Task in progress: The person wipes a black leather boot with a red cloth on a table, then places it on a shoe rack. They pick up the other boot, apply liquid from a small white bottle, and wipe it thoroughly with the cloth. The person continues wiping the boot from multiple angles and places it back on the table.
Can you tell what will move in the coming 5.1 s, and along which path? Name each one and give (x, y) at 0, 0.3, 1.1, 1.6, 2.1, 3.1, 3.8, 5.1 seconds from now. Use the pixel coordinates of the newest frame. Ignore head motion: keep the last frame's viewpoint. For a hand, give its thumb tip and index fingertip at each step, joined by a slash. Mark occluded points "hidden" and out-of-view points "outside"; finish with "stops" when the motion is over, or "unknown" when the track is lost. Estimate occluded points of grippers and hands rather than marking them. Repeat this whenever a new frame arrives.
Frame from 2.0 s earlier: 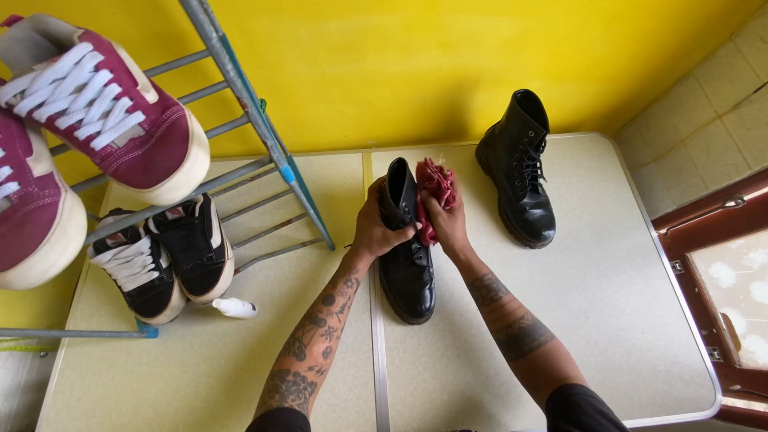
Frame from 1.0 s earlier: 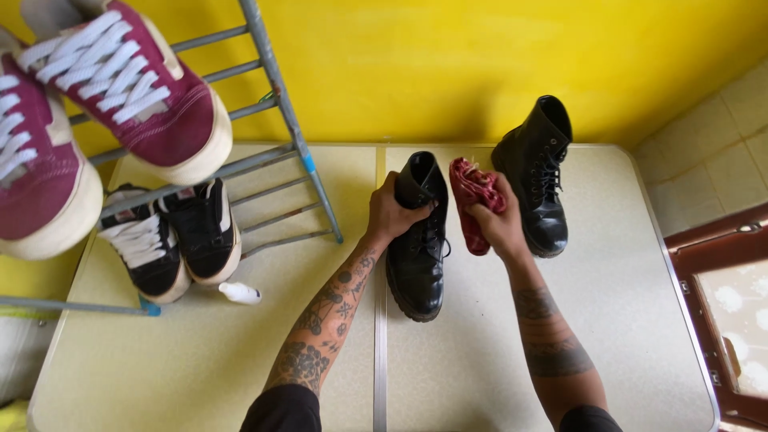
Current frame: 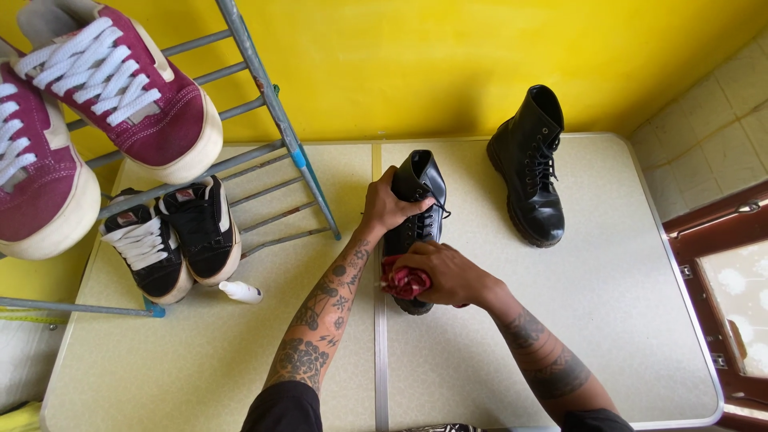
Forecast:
red checked cloth: (406, 280) (410, 270) (405, 271) (412, 261) (429, 266) (463, 270) (446, 201) (441, 170)
left hand: (433, 200)/(406, 181) (431, 197)/(405, 181) (430, 198)/(403, 181) (431, 200)/(403, 181) (431, 200)/(404, 181) (433, 198)/(404, 181) (436, 204)/(396, 161) (433, 200)/(403, 180)
right hand: (418, 298)/(393, 266) (424, 288)/(397, 259) (418, 290)/(395, 260) (427, 280)/(406, 251) (437, 285)/(415, 259) (450, 263)/(447, 266) (437, 199)/(445, 173) (428, 189)/(434, 144)

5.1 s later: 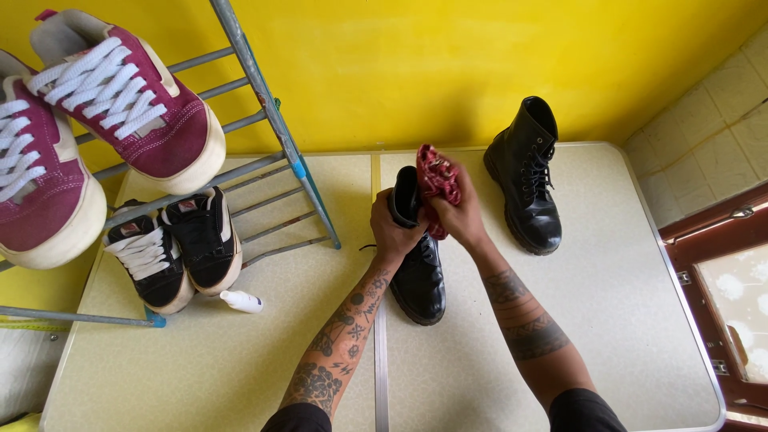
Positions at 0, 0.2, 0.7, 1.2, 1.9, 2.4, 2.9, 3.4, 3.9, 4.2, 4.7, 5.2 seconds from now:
red checked cloth: (437, 184) (445, 203) (437, 185) (446, 195) (447, 200) (441, 200) (431, 184) (443, 198) (443, 206) (444, 194) (444, 208) (429, 191)
right hand: (424, 202)/(429, 159) (439, 212)/(440, 185) (429, 198)/(436, 158) (443, 206)/(443, 170) (439, 212)/(438, 177) (438, 213)/(437, 181) (421, 195)/(427, 156) (435, 209)/(435, 176) (439, 215)/(436, 188) (440, 206)/(439, 174) (440, 215)/(439, 189) (429, 201)/(427, 167)

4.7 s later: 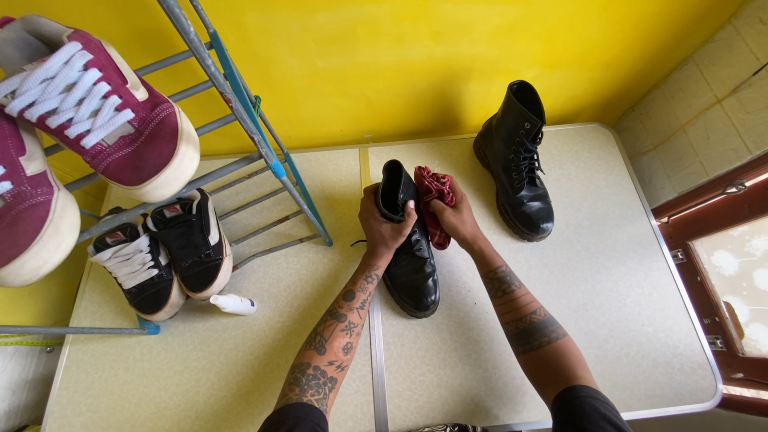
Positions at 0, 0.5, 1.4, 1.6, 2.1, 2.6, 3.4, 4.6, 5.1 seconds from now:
black leather boot: (409, 246) (409, 249) (394, 237) (400, 233) (405, 231) stops
red checked cloth: (434, 199) (417, 183) (400, 288) (399, 278) (397, 296) (406, 290) (411, 302) (455, 187) (465, 194)
left hand: (412, 202)/(386, 189) (408, 201)/(386, 192) (409, 194)/(394, 178) (415, 187)/(398, 183) (420, 185)/(401, 186) (419, 186)/(401, 189) (416, 183)/(398, 189) (418, 201)/(363, 175) (419, 212)/(406, 189)
right hand: (430, 206)/(428, 180) (418, 193)/(413, 159) (412, 302)/(392, 280) (411, 293)/(383, 266) (411, 309)/(386, 288) (414, 308)/(393, 280) (423, 319)/(392, 301) (446, 196)/(450, 170) (459, 197)/(463, 172)

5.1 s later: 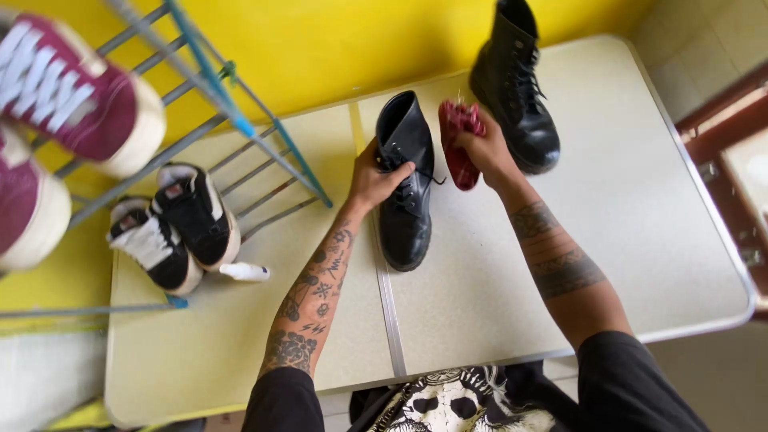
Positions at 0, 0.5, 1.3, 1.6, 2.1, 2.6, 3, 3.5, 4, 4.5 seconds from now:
black leather boot: (404, 188) (429, 190) (425, 196) (427, 194) (418, 194) (415, 200) (419, 197) (417, 197) (422, 197) (423, 202)
red checked cloth: (460, 139) (481, 152) (465, 140) (472, 123) (456, 127) (455, 143) (452, 135) (461, 131) (471, 154) (484, 167)
left hand: (412, 164)/(397, 142) (461, 190)/(439, 154) (448, 188)/(409, 142) (461, 168)/(436, 143) (447, 178)/(441, 164) (467, 175)/(418, 139) (469, 171)/(426, 145) (467, 172)/(424, 140) (433, 176)/(427, 146) (439, 172)/(430, 144)
right hand: (454, 143)/(455, 116) (468, 155)/(463, 132) (455, 126)/(458, 115) (467, 94)/(464, 96) (446, 100)/(443, 109) (444, 130)/(445, 138) (443, 117)/(445, 128) (464, 103)/(458, 113) (455, 128)/(452, 134) (468, 148)/(476, 138)

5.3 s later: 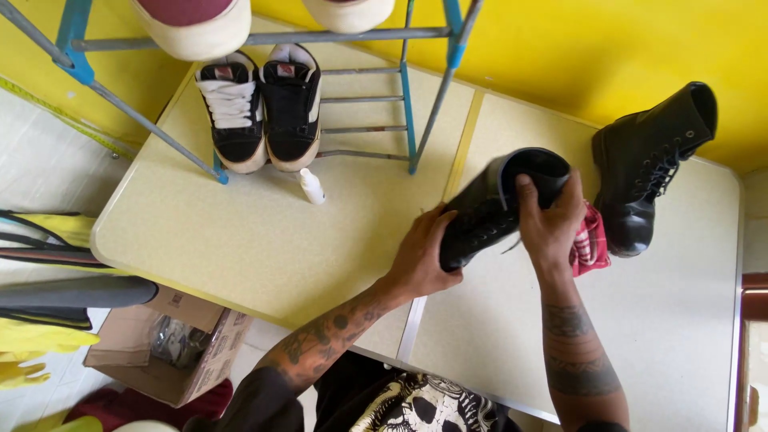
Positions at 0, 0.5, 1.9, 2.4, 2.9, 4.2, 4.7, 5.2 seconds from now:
black leather boot: (498, 206) (412, 186) (371, 84) (372, 103) stops
black leather boot: (642, 166) (642, 166) (642, 166) (642, 166) (642, 166) (568, 216) (557, 203) (552, 205)
red checked cloth: (588, 240) (588, 240) (588, 240) (605, 239) (693, 275) (645, 256) (594, 205) (585, 220)
small white bottle: (311, 186) (311, 186) (311, 186) (311, 186) (311, 186) (311, 186) (311, 186) (339, 184)
left hand: (456, 270)/(455, 212) (391, 260)/(377, 200) (387, 139)/(353, 101) (457, 180)/(443, 177) (674, 218)/(655, 157) (623, 209)/(587, 142) (325, 190)/(301, 183) (339, 180)/(339, 165)
right hand: (522, 174)/(545, 176) (423, 137)/(437, 126) (419, 167)/(419, 150) (574, 239)/(618, 220) (697, 271)/(719, 264) (638, 239)/(669, 229) (578, 175)/(622, 158) (577, 190)/(595, 181)

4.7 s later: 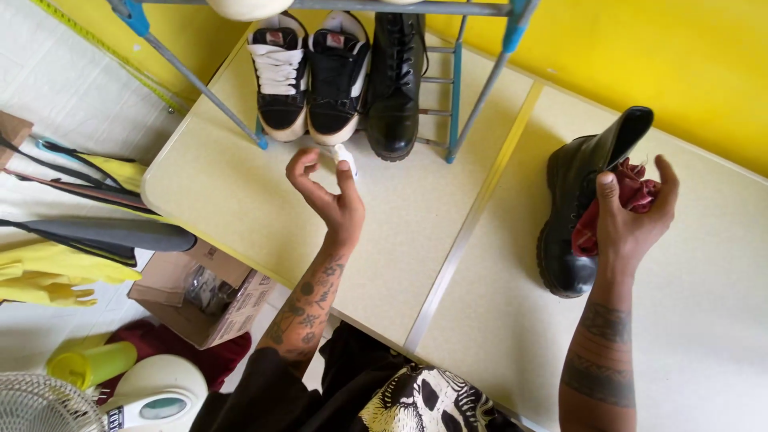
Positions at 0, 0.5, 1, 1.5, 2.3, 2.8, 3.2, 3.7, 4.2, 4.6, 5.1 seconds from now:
black leather boot: (582, 202) (580, 203) (580, 209) (596, 214) (593, 224) (585, 221) (574, 229) (573, 222) (577, 224) (579, 243) (609, 228)
red checked cloth: (618, 204) (614, 219) (629, 225) (636, 265) (641, 276) (629, 270) (618, 266) (609, 259) (618, 264) (675, 294) (763, 263)
small white bottle: (344, 160) (361, 162) (482, 191) (504, 184) (521, 199) (516, 216) (461, 186) (429, 178) (437, 181) stops
left hand: (339, 164)/(317, 155) (357, 156)/(359, 142) (485, 149)/(507, 186) (534, 162)/(522, 192) (562, 198)/(530, 211) (547, 220)/(518, 230) (480, 188)/(482, 178) (451, 177)/(444, 163) (460, 192)/(430, 151) (560, 236)/(567, 184) (570, 251)/(567, 189)
right hand: (605, 172)/(657, 157) (605, 189)/(626, 181) (568, 212)/(629, 197) (618, 218)/(618, 224) (621, 228)/(616, 237) (607, 225)/(606, 235) (584, 225)/(588, 221) (581, 223)/(587, 216) (587, 224)/(595, 216) (610, 260)/(610, 251) (750, 233)/outside

